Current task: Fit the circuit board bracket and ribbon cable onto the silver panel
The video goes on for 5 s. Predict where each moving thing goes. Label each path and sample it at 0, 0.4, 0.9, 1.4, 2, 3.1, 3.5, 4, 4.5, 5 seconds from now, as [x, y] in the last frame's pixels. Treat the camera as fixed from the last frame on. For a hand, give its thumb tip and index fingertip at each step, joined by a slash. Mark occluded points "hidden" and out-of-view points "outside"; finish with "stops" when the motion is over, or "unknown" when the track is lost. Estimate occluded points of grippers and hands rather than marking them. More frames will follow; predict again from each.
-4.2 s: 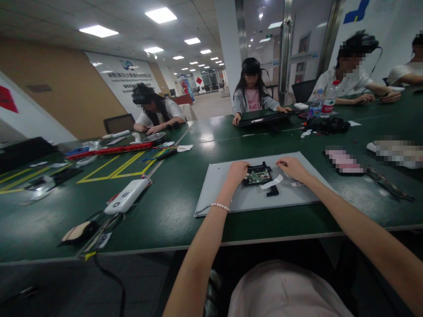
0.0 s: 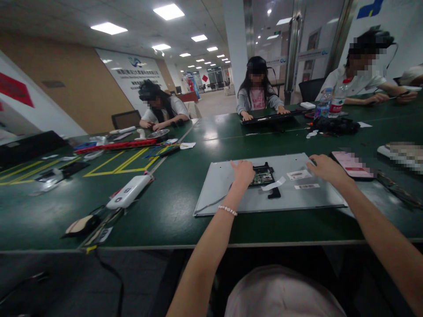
silver panel: [267, 185] [267, 186] [265, 185] [248, 187] [230, 188] [213, 189] [207, 189] [201, 188] [197, 186] [196, 185]
black circuit board bracket with cable: [261, 176] [262, 177] [259, 176] [245, 177] [210, 183] stops
left hand: [248, 169]/[251, 170] [248, 167]/[251, 167] [234, 174]/[232, 172] [227, 174]/[217, 163] [276, 173]/[270, 172] [267, 178]/[261, 173] [262, 175]/[256, 175] [255, 175]/[251, 173] [251, 175]/[248, 175] [246, 165]/[243, 166]
right hand: [307, 163]/[310, 161] [316, 166]/[317, 169] [314, 166]/[315, 171] [298, 173]/[299, 176] [279, 188]/[279, 179] [272, 213]/[259, 194] [261, 210]/[252, 192] [247, 208]/[246, 190] [239, 207]/[241, 187] [239, 205]/[238, 186]

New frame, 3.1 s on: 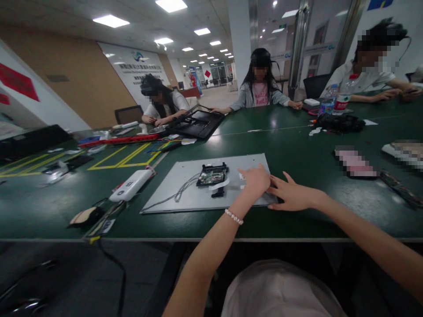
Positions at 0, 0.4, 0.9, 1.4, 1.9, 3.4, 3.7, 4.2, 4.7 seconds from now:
silver panel: [213, 184] [207, 184] [200, 183] [196, 181] [195, 180] [199, 180] stops
black circuit board bracket with cable: [213, 176] [213, 176] [213, 176] [213, 176] [213, 176] [188, 164] [186, 165] [195, 162] [195, 162]
left hand: [267, 174]/[261, 169] [262, 171]/[256, 171] [255, 172]/[250, 170] [251, 171]/[248, 171] [246, 160]/[243, 162] [195, 173]/[194, 173] [203, 174]/[205, 174] [193, 149]/[193, 138] [191, 154]/[195, 151]
right hand: [271, 209]/[259, 190] [260, 206]/[251, 188] [246, 204]/[246, 186] [238, 202]/[241, 183] [238, 200]/[237, 182] unknown

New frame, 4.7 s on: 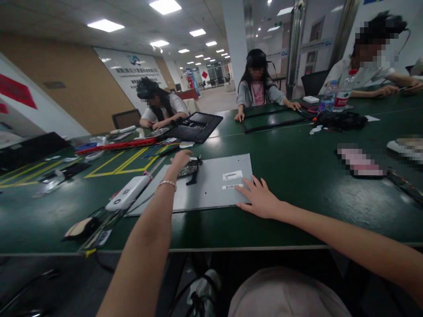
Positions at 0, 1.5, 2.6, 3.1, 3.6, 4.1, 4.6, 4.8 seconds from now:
silver panel: [200, 184] [202, 185] [221, 186] [242, 187] [257, 188] [270, 188] [274, 187] [274, 185]
left hand: [189, 158]/[193, 156] [171, 162]/[169, 156] [161, 164]/[168, 170] [179, 157]/[180, 166] [185, 159]/[190, 165] [194, 159]/[200, 163] [197, 159]/[202, 159] [202, 162]/[203, 160]
right hand: [238, 206]/[237, 188] [242, 206]/[240, 187] [287, 146]/[285, 149] [302, 140]/[302, 143] [308, 141]/[310, 142] [316, 140]/[322, 140] [312, 146]/[319, 141] [307, 153]/[314, 147]

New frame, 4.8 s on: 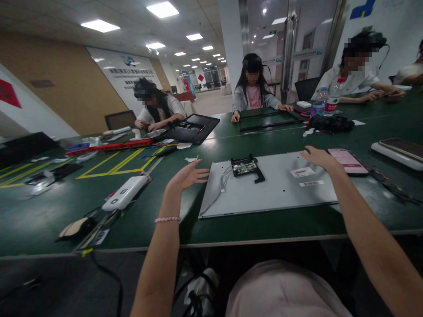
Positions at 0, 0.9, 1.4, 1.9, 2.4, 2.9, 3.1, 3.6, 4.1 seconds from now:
black circuit board bracket with cable: [245, 166] [245, 166] [245, 166] [246, 165] [250, 166] [261, 170] [262, 170] stops
left hand: [201, 161]/[202, 160] [204, 161]/[204, 157] [226, 157]/[215, 150] [243, 174]/[237, 152] [247, 175]/[240, 150] [258, 183]/[252, 153] [258, 184]/[252, 153] [257, 176]/[251, 153] [202, 165]/[200, 162]
right hand: [300, 152]/[306, 147] [299, 153]/[301, 148] [299, 154]/[301, 149] [297, 156]/[300, 150] [298, 156]/[301, 150] [278, 165]/[278, 152] [273, 177]/[267, 156] [273, 180]/[265, 161] [273, 180]/[265, 162]

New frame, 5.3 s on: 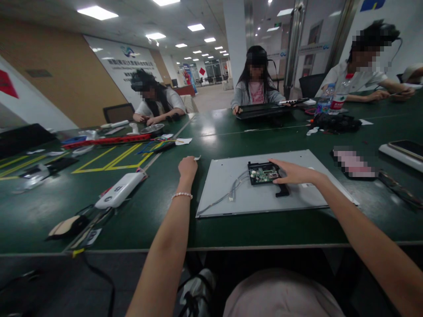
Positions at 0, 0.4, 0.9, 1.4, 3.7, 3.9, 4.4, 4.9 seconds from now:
white tape strip: [197, 158] [196, 158] [193, 159] [193, 159] [233, 180] [235, 184] stops
left hand: [195, 160]/[196, 162] [207, 148]/[209, 146] [257, 161]/[260, 162] [255, 163]/[258, 163] [248, 197]/[245, 182] [252, 205]/[250, 189] [252, 213]/[253, 200] [239, 197]/[238, 184]

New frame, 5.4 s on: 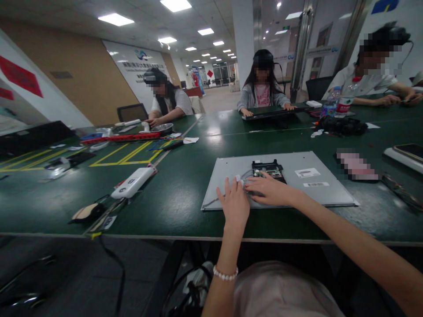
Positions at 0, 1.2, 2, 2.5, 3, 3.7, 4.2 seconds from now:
left hand: [243, 192]/[243, 183] [242, 190]/[245, 182] [241, 191]/[237, 178] [241, 192]/[237, 179] [256, 196]/[250, 180] [264, 209]/[259, 192] [260, 209]/[263, 193]
right hand: [254, 199]/[245, 195] [252, 200]/[251, 202] [279, 158]/[280, 166] [303, 154]/[304, 148] [312, 160]/[315, 159] [320, 160]/[317, 162] [315, 158]/[311, 162]

